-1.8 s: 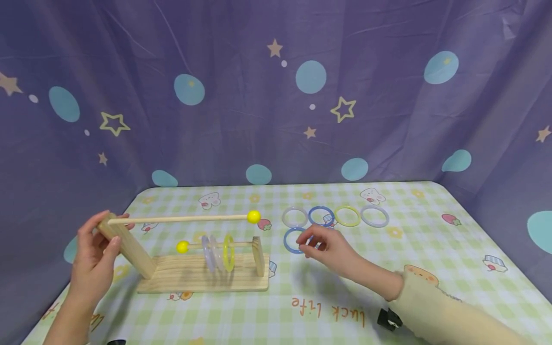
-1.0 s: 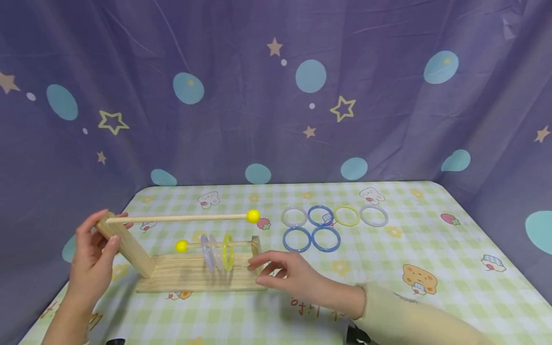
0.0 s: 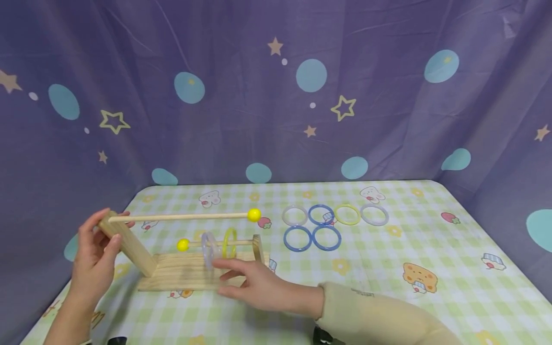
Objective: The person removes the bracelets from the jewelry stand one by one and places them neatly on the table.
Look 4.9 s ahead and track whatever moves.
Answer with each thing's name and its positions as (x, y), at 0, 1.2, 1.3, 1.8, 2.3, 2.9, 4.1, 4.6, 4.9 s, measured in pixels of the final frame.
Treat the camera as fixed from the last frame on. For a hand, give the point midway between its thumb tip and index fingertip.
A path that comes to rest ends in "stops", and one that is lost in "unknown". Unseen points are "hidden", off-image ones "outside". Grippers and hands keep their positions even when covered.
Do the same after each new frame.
lavender bracelet: (207, 252) (192, 252) (193, 251) (190, 252) (178, 255) (199, 277) (300, 242) (331, 226) (346, 220)
translucent pale pink bracelet: (215, 248) (203, 248) stops
right hand: (208, 277) (180, 273) (179, 273) (179, 266) (172, 269) (206, 280) (304, 237) (334, 217) (347, 213)

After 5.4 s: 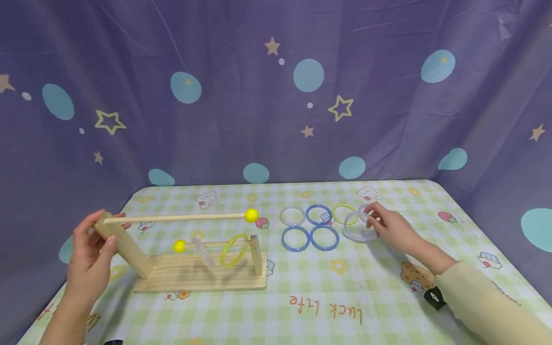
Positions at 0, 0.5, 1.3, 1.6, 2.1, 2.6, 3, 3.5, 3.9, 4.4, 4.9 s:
lavender bracelet: (361, 226) (359, 230) (356, 239) stops
right hand: (360, 216) (358, 220) (354, 229) (352, 229) (351, 228) (347, 222) (332, 229) (304, 245) (280, 255) (255, 271) (226, 275)

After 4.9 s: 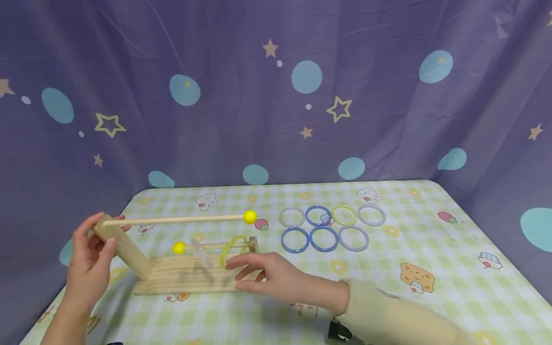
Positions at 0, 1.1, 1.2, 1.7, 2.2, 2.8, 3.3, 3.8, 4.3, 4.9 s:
translucent pale pink bracelet: (202, 254) (200, 254) (201, 254) (197, 257) (189, 258) (174, 257) (184, 274) (238, 267) (305, 240) (364, 219)
yellow bracelet: (234, 251) (227, 249) (223, 248) (215, 249) (209, 248) (206, 247) (202, 254) stops
right hand: (225, 276) (195, 273) (192, 273) (186, 273) (180, 271) (171, 268) (191, 274) (245, 264) (310, 236) (367, 215)

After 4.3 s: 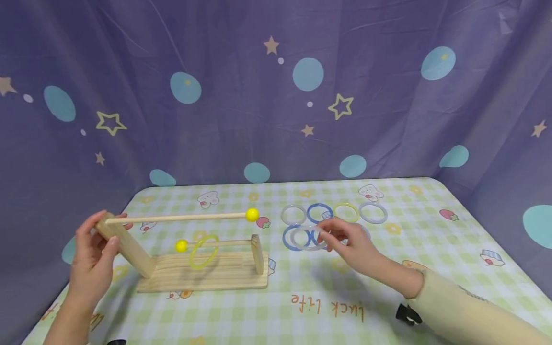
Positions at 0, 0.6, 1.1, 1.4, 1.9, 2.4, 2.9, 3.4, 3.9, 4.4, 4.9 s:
translucent pale pink bracelet: (307, 238) (366, 217) (386, 221) (392, 230) (391, 232) (390, 238) stops
right hand: (312, 234) (369, 213) (387, 215) (389, 219) (389, 220) (384, 229) (381, 228) (381, 222) (344, 230) (300, 249) (265, 263)

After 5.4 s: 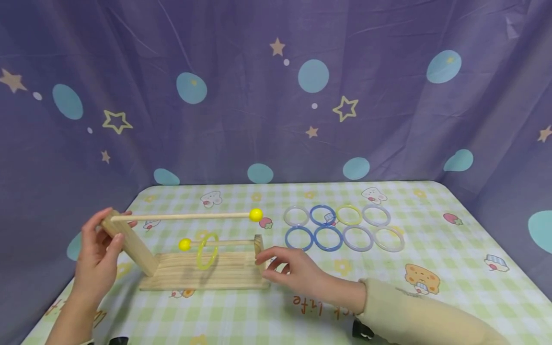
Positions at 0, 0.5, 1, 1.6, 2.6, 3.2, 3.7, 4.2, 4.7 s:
yellow bracelet: (207, 251) (207, 251) (207, 251) (204, 253) (184, 261) (236, 286) (301, 256) (352, 234) (384, 220)
right hand: (252, 267) (220, 270) (198, 266) (186, 269) (181, 272) (236, 278) (302, 250) (355, 226) (386, 211)

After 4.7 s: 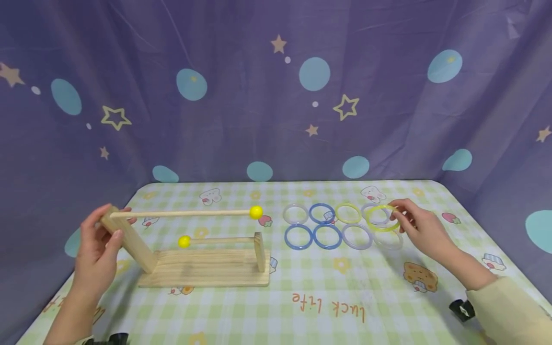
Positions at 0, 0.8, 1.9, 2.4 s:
yellow bracelet: (384, 218) (422, 230) (417, 236) (417, 236)
right hand: (385, 210) (418, 218) (410, 228) (408, 219)

